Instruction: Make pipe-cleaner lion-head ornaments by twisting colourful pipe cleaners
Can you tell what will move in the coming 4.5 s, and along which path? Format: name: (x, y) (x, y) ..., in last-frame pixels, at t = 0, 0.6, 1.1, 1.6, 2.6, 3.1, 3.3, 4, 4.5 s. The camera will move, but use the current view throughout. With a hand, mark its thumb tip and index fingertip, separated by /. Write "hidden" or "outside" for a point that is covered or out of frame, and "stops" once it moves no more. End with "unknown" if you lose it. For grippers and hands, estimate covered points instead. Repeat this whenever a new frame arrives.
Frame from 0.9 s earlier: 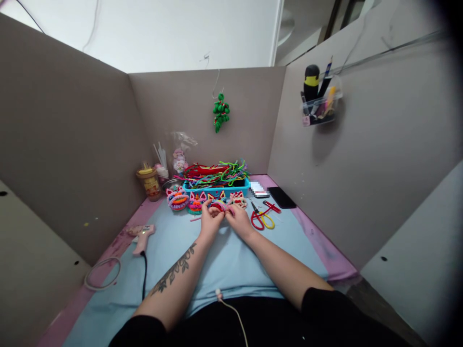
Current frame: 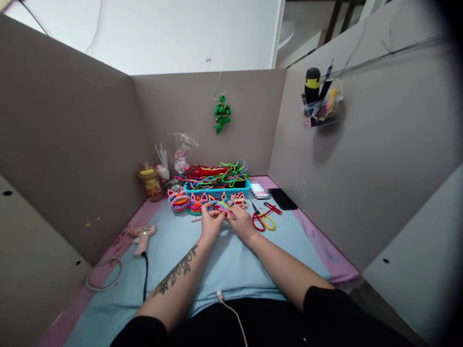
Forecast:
left hand: (225, 212)/(213, 205) (225, 212)/(217, 204) (227, 215)/(218, 203) (228, 213)/(216, 201) (221, 210)/(207, 198) (217, 207)/(204, 197) (220, 212)/(212, 197) (221, 211)/(217, 202) (222, 216)/(222, 206)
right hand: (228, 214)/(226, 213) (227, 210)/(227, 213) (226, 210)/(227, 214) (226, 208)/(226, 211) (231, 204)/(230, 211) (232, 210)/(230, 206) (236, 203)/(234, 198) (227, 214)/(227, 202) (228, 215)/(228, 214)

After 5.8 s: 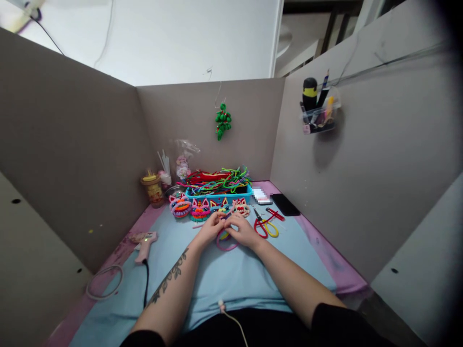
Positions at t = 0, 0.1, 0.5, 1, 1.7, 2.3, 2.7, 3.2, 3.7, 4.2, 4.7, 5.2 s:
rainbow-striped pipe-cleaner lion head with pink strand: (224, 231) (224, 233) (224, 233) (224, 228) (231, 217) (230, 222) (227, 223) (226, 217) stops
right hand: (226, 229)/(224, 230) (226, 229)/(225, 231) (226, 231)/(228, 233) (229, 224)/(227, 222) (236, 213)/(238, 216) (235, 213)/(235, 213) (232, 219)/(230, 218) (225, 224)/(224, 210) (229, 220)/(224, 212) (230, 221)/(223, 215) (230, 221)/(226, 213) (231, 220)/(227, 214)

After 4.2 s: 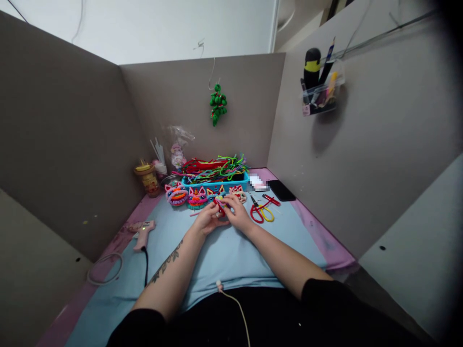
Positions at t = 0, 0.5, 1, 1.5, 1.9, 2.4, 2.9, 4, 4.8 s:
left hand: (221, 205)/(222, 202) (223, 206)/(224, 204) (223, 206)/(223, 206) (223, 206)/(223, 207) (221, 204)/(222, 203) (219, 203)/(218, 203) (218, 203)/(218, 202) (217, 202)/(211, 201) (221, 204)/(215, 202)
right hand: (226, 207)/(219, 201) (226, 207)/(222, 199) (227, 206)/(223, 201) (226, 206)/(223, 200) (226, 207)/(223, 201) (226, 207)/(222, 208) stops

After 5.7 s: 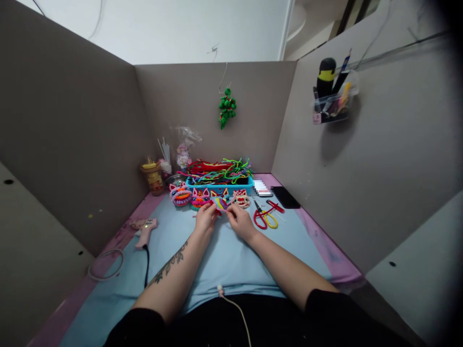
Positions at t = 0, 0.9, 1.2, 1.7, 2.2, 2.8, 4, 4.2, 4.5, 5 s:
left hand: (217, 204)/(211, 205) (219, 203)/(213, 201) (220, 203)/(215, 199) (223, 206)/(216, 200) (226, 207)/(219, 199) (227, 213)/(226, 201) (226, 209)/(220, 200) stops
right hand: (228, 213)/(226, 215) (224, 216)/(220, 216) (225, 216)/(221, 217) (225, 214)/(221, 213) (226, 214)/(224, 217) (232, 208)/(229, 206) (228, 210)/(229, 214) stops

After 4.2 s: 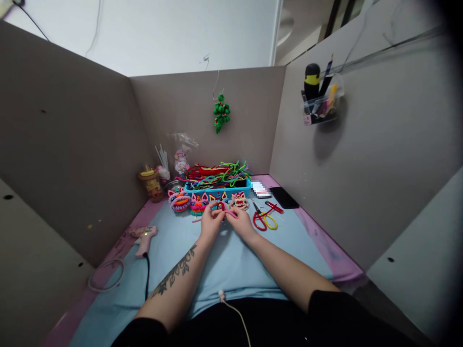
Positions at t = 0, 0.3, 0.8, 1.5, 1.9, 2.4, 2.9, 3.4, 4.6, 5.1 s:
rainbow-striped pipe-cleaner lion head with pink strand: (221, 207) (220, 207) (222, 208) (223, 207) (222, 206) (222, 206) (233, 217) (229, 213) stops
left hand: (225, 212)/(218, 204) (225, 212)/(218, 203) (227, 214)/(219, 204) (226, 211)/(217, 204) (224, 211)/(214, 201) (227, 213)/(212, 198) (236, 220)/(223, 202) (230, 214)/(214, 198) (228, 214)/(212, 198) (226, 212)/(212, 198)
right hand: (227, 214)/(228, 218) (227, 213)/(232, 218) (226, 215)/(230, 217) (227, 215)/(225, 215) (228, 213)/(228, 216) (227, 215)/(224, 209) (238, 206)/(234, 208) (239, 205)/(236, 208) (230, 211)/(230, 211) (231, 211)/(230, 209)

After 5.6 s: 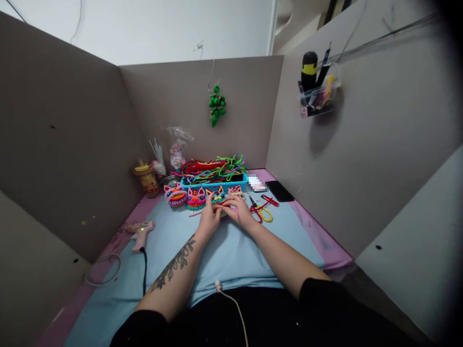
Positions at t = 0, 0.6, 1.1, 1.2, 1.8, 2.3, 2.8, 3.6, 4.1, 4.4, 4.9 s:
left hand: (222, 210)/(215, 193) (222, 212)/(219, 196) (223, 214)/(222, 201) (224, 213)/(221, 202) (221, 210)/(217, 206) (219, 211)/(216, 206) (218, 208)/(210, 205) (220, 203)/(219, 206) (221, 205)/(221, 206) stops
right hand: (223, 208)/(222, 206) (226, 209)/(225, 212) (225, 210)/(225, 213) (225, 209)/(224, 210) (229, 206)/(227, 209) (227, 206)/(226, 208) (219, 220)/(218, 221) (227, 205)/(229, 192) (227, 208)/(229, 194) (227, 210)/(228, 196) (229, 200)/(227, 192)

